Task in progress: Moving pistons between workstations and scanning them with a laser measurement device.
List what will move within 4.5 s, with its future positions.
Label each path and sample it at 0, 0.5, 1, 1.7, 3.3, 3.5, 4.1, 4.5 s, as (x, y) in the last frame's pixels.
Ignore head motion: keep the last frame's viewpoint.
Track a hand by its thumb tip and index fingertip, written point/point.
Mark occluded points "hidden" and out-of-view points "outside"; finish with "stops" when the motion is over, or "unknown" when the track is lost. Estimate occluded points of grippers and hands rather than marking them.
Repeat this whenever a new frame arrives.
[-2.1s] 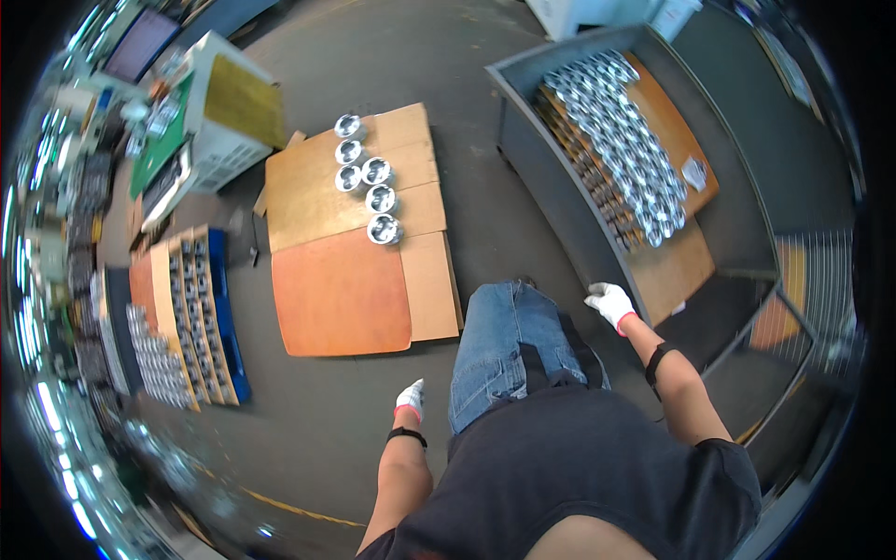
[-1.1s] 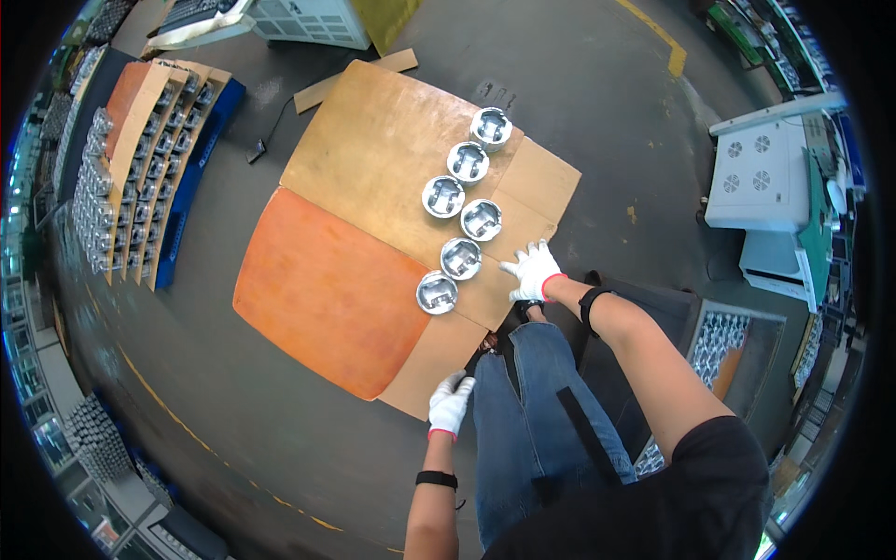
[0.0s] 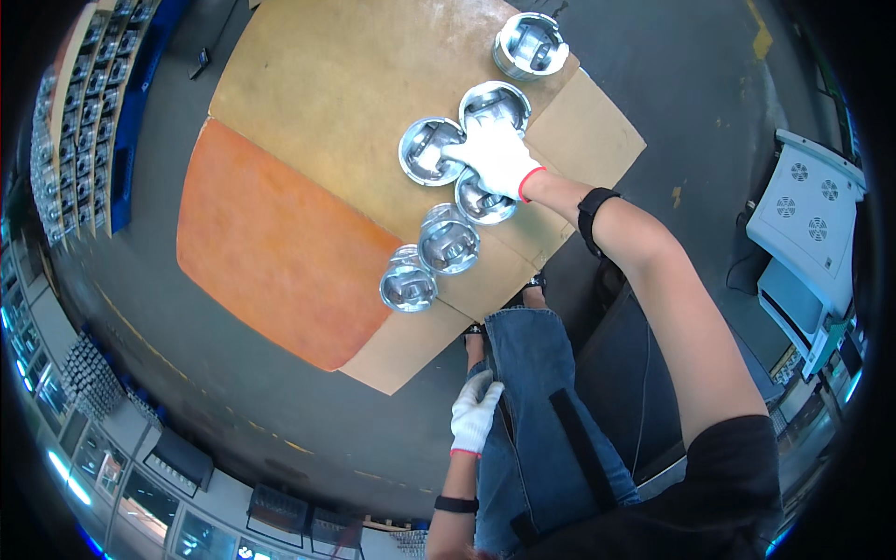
silver aluminum piston: (433, 151) (529, 193) (585, 311) (492, 521) (277, 441) (220, 392) (150, 336) (127, 325)
silver aluminum piston: (494, 113) (597, 187) (616, 354) (547, 515) (319, 457) (253, 405) (176, 358) (151, 365)
silver aluminum piston: (486, 196) (559, 255) (549, 363) (479, 531) hidden (249, 427) hidden hidden
silver aluminum piston: (448, 242) (450, 236) (493, 299) (360, 522) (243, 456) (218, 467) (129, 356) (73, 256)
left hand: (499, 384)/(487, 374) (489, 267)/(463, 239) (507, 314)/(489, 298) (377, 511)/(375, 504) (242, 448)/(242, 445) (215, 452)/(221, 452) (131, 347)/(137, 347) (78, 255)/(80, 240)
right hand: (463, 162)/(457, 145) (548, 216)/(547, 199) (573, 349)/(586, 322) (500, 517)/(510, 505) (282, 445)/(285, 427) (234, 402)/(232, 388) (165, 359)/(169, 342) (136, 349)/(148, 343)

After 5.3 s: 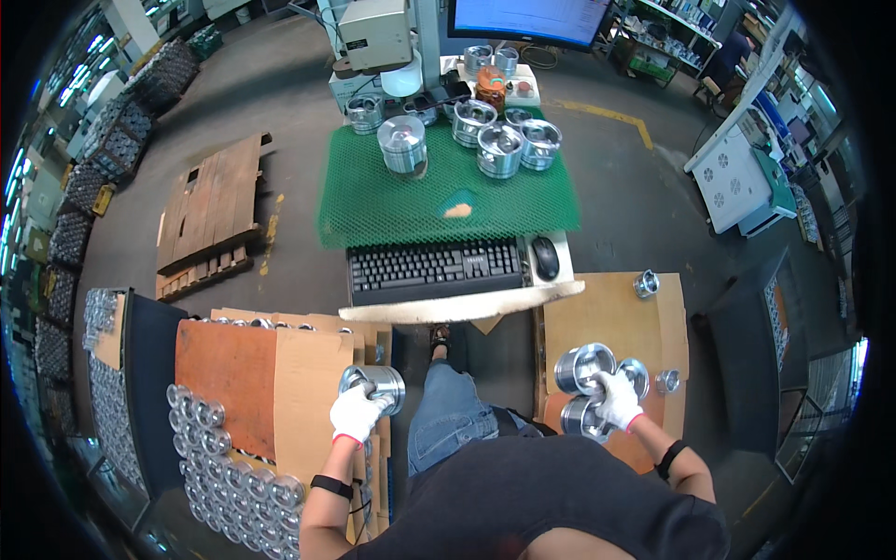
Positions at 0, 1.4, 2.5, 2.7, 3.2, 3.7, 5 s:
silver aluminum piston: (585, 368) (498, 184) stops
silver aluminum piston: (629, 379) (545, 180) stops
silver aluminum piston: (587, 419) (532, 239) (276, 230) (297, 224) (483, 251) (467, 164) (416, 155)
silver aluminum piston: (372, 391) (448, 191) stops
silver aluminum piston: (402, 144) (402, 144) (402, 144) (402, 144) (402, 144) (389, 172) (333, 289)
left hand: (388, 401)/(374, 390) (474, 232)/(461, 210) (238, 236)/(268, 215) (242, 214)/(278, 204) (368, 186)/(378, 187) (389, 181)/(376, 166) (333, 297)/(319, 284)
right hand: (596, 402)/(595, 380) (544, 223)/(522, 197) (302, 242)/(288, 226) (331, 209)/(337, 211) (483, 240)/(479, 234) (479, 138)/(477, 137) (410, 142)/(423, 138)

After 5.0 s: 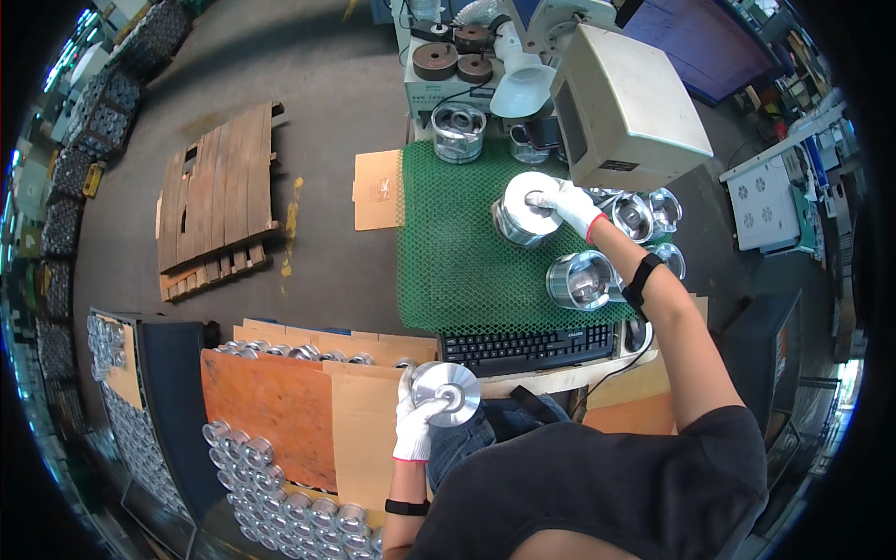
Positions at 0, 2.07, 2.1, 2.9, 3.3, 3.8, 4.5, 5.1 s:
silver aluminum piston: (580, 280) (580, 280) (580, 280) (580, 280) (580, 280) (550, 336) (418, 376) (586, 382)
silver aluminum piston: (444, 393) (447, 426) (447, 416) (443, 170) (446, 177) stops
left hand: (445, 402)/(410, 367) (417, 429)/(430, 413) (418, 427)/(426, 409) (397, 404)/(402, 397) (431, 336)/(437, 326) (361, 405)/(368, 392) (365, 376)/(392, 352) (522, 213)/(497, 200)
right hand: (531, 200)/(538, 186) (458, 422)/(446, 409) (452, 422)/(442, 405) (442, 198)/(439, 185) (559, 342)/(561, 328) (527, 354)/(535, 342) (480, 354)/(449, 335) (607, 376)/(601, 369)

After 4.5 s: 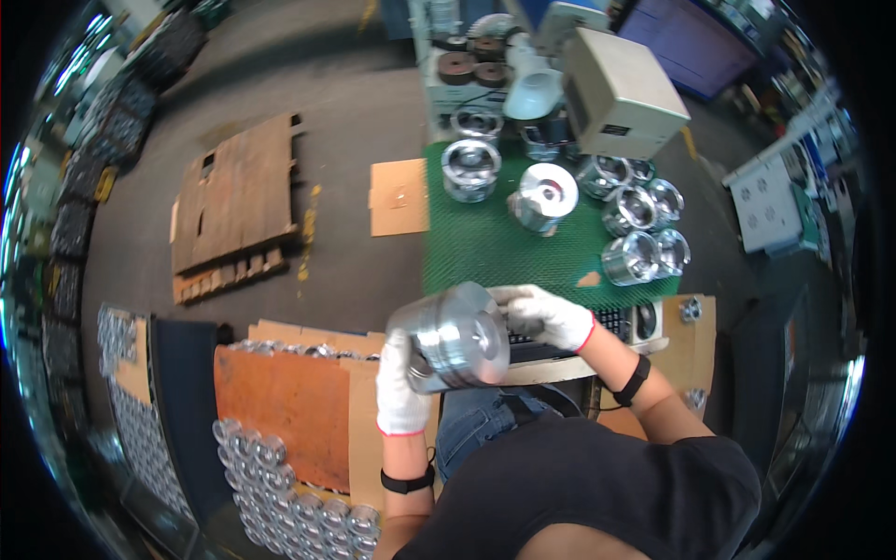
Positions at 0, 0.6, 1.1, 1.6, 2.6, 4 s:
silver aluminum piston: (545, 196) (538, 198) (471, 335) (417, 402) (470, 362) (466, 214)
silver aluminum piston: (451, 337) (604, 365) (554, 216) (544, 197) stops
left hand: (402, 331)/(426, 314) (540, 202)/(516, 193) (472, 347)/(446, 314) (413, 412)/(397, 395) (454, 373)/(456, 353) (413, 402)/(415, 396)
right hand: (510, 311)/(479, 300) (624, 359)/(617, 353) (567, 210)/(572, 204) (550, 193)/(553, 177) (549, 346)/(549, 328) (459, 242)/(452, 229)

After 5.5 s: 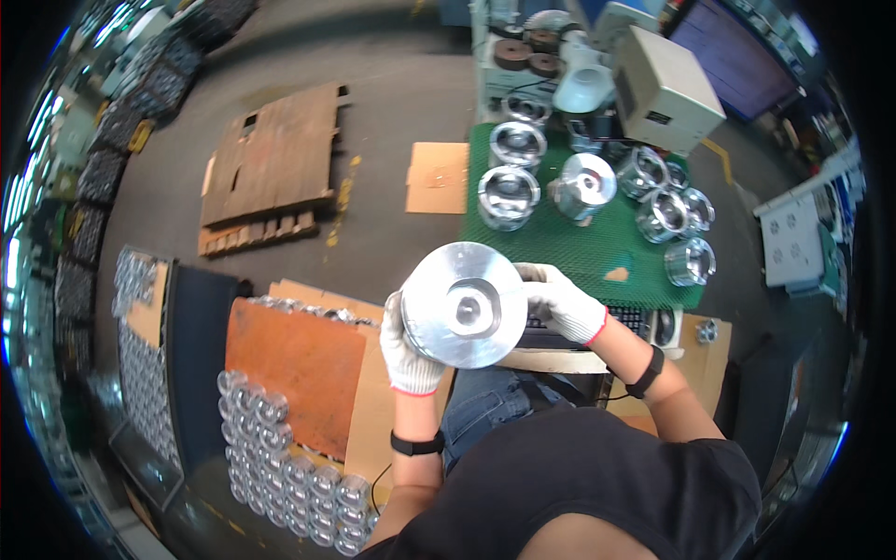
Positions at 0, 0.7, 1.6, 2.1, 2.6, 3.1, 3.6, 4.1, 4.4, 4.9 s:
silver aluminum piston: (463, 305) (645, 374) (581, 190) (571, 189) (578, 187) stops
silver aluminum piston: (508, 196) (508, 196) (508, 196) (508, 196) (508, 196) (508, 196) (508, 196) (508, 196) (505, 194) (590, 347)
silver aluminum piston: (582, 186) (575, 183) (427, 371) (439, 353) (508, 321) (563, 371) (510, 257) (485, 260) (491, 250) (586, 406)
left hand: (394, 312)/(419, 284) (572, 189)/(548, 185) (424, 382)/(397, 362) (432, 363)/(426, 350) (488, 331)/(488, 312) (507, 375)/(501, 364) (484, 288)/(506, 293) (461, 273)/(486, 281) (468, 292)/(479, 291) (510, 189)/(501, 162)
right hand: (515, 292)/(491, 280) (666, 363)/(656, 358) (583, 178)/(584, 171) (557, 192)/(569, 156) (560, 308)/(541, 312) (553, 357)/(548, 355) (511, 282)/(499, 275) (494, 261)/(490, 225) (499, 232)/(493, 204) (587, 381)/(576, 353)

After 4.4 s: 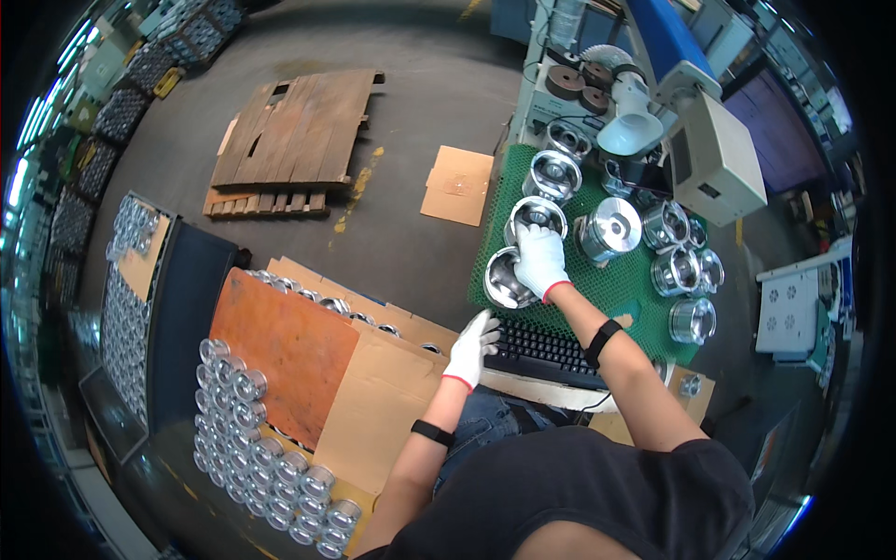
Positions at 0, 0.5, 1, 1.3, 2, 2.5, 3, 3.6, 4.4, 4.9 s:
silver aluminum piston: (536, 224) (587, 390) (597, 523) (593, 511) (483, 459) (394, 492) (387, 464) (279, 425) (270, 418) hidden
silver aluminum piston: (511, 277) (569, 447) (574, 530) (554, 517) (501, 475) (439, 506) (432, 481) (313, 439) (300, 433) hidden
silver aluminum piston: (552, 176) (552, 176) (519, 216) (391, 448) outside (373, 525) (359, 488) (349, 498) (349, 498) hidden
left hand: (479, 313)/(489, 314) (543, 221)/(540, 191) (532, 239)/(520, 218) (407, 439)/(392, 430) outside (394, 523)/(388, 515) (374, 488)/(369, 484) (426, 555)/(413, 553) (410, 555)/(412, 552) (392, 497)/(392, 498)
right hand: (521, 260)/(522, 231) (576, 421)/(572, 393) (570, 527)/(589, 513) (599, 496)/(596, 498) (494, 477)/(486, 464) (422, 507)/(405, 496) (411, 481)/(393, 470) (294, 435)/(281, 435) (450, 479)/(455, 463) (548, 549)/(548, 549)

